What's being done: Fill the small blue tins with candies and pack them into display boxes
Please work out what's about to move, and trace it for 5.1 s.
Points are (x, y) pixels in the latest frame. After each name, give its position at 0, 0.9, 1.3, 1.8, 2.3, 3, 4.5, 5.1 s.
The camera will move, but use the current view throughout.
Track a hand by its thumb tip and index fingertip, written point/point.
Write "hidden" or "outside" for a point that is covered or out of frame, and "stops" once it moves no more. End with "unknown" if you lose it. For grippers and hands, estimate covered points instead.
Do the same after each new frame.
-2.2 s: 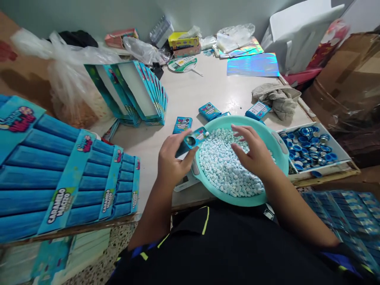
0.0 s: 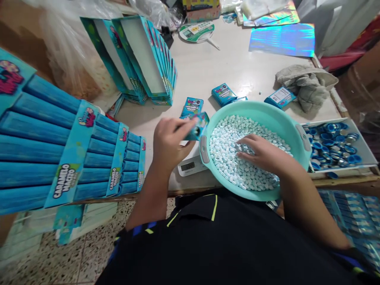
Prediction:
small blue candy tin: (197, 127) (207, 118) (206, 115) (210, 120) (182, 128) (186, 133) (155, 133) (157, 133)
left hand: (194, 136)/(196, 122) (204, 128)/(214, 124) (203, 128)/(214, 123) (204, 128)/(221, 125) (189, 136)/(182, 121) (171, 143)/(168, 122) (163, 140)/(139, 136) (201, 175)/(205, 169)
right hand: (238, 154)/(235, 147) (239, 152)/(237, 145) (239, 153)/(237, 146) (240, 151)/(237, 144) (238, 152)/(235, 147) (241, 154)/(240, 153) stops

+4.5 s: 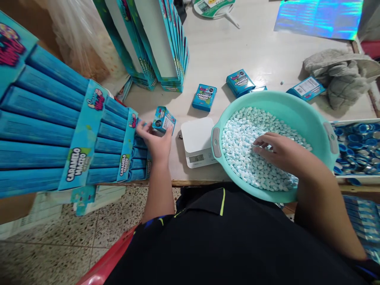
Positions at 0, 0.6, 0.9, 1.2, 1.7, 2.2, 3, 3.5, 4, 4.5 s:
small blue candy tin: (163, 121) (165, 122) (165, 122) (165, 122) (165, 122) (172, 118) (192, 122) (198, 124) stops
left hand: (171, 130)/(147, 123) (208, 167)/(212, 161) (209, 173)/(212, 166) (209, 169)/(211, 167) (179, 147)/(166, 138) (173, 127)/(140, 115) (190, 136)/(179, 127) (181, 139)/(171, 122) (176, 135)/(177, 126) (203, 134)/(194, 119)

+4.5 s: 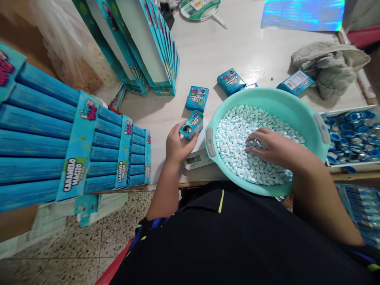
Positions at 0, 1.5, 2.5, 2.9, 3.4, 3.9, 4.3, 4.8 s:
small blue candy tin: (192, 126) (187, 127) (187, 127) (197, 121) (198, 117) (205, 117) (187, 125) (187, 126)
left hand: (198, 135)/(188, 122) (174, 138)/(163, 110) (187, 140)/(173, 112) (195, 133)/(191, 115) (200, 129)/(194, 110) (204, 128)/(201, 108) (193, 132)/(183, 122) (165, 138)/(169, 118)

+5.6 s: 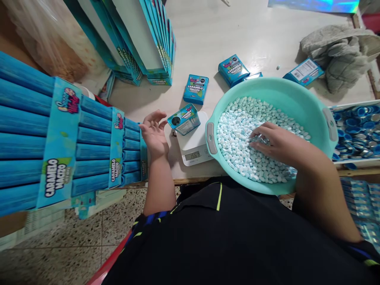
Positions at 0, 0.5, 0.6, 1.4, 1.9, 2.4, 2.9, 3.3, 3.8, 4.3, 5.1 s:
small blue candy tin: (185, 120) (184, 120) (184, 121) (202, 111) (183, 124) (183, 125) (183, 125) (184, 130) hidden hidden hidden
left hand: (132, 130)/(158, 115) (196, 135)/(177, 112) (194, 134)/(177, 113) (201, 124)/(194, 106) (192, 132)/(179, 119) (129, 133)/(159, 115) (127, 128)/(155, 116) (182, 133)/(178, 130) unknown
right hand: (250, 144)/(250, 141) (250, 144)/(250, 141) (250, 144)/(250, 141) (250, 143)/(250, 142) (250, 143)/(249, 141) (250, 143)/(249, 142) (250, 143)/(249, 141) (247, 145)/(244, 144) (242, 145)/(238, 142) (240, 145)/(237, 144) (243, 147)/(239, 144)

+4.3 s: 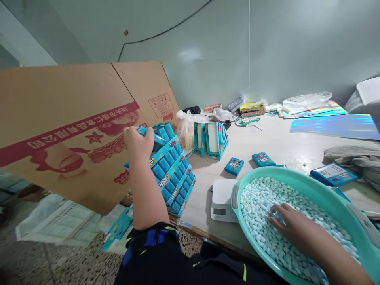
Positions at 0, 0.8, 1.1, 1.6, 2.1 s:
left hand: (150, 129)/(144, 131) (152, 130)/(147, 129) (156, 132)/(152, 131) (161, 137)/(154, 133) (169, 141)/(164, 140)

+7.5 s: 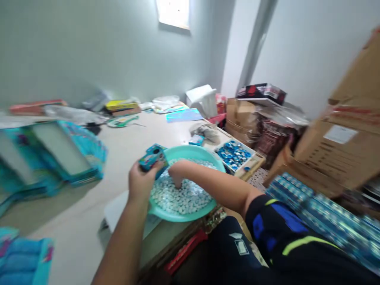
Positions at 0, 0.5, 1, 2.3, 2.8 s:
small blue candy tin: (151, 162) (157, 164) (165, 165) stops
handful of pale blue candies: hidden (177, 164) (174, 151) (173, 152) (168, 155)
left hand: (161, 161)/(153, 159) (164, 166)/(150, 157) (171, 170)/(154, 156) (173, 171)/(164, 159) (171, 169)/(161, 159)
right hand: (167, 195)/(169, 182) (175, 173)/(173, 170) (164, 148)/(169, 145) (166, 142)/(172, 145) (162, 145)/(166, 150)

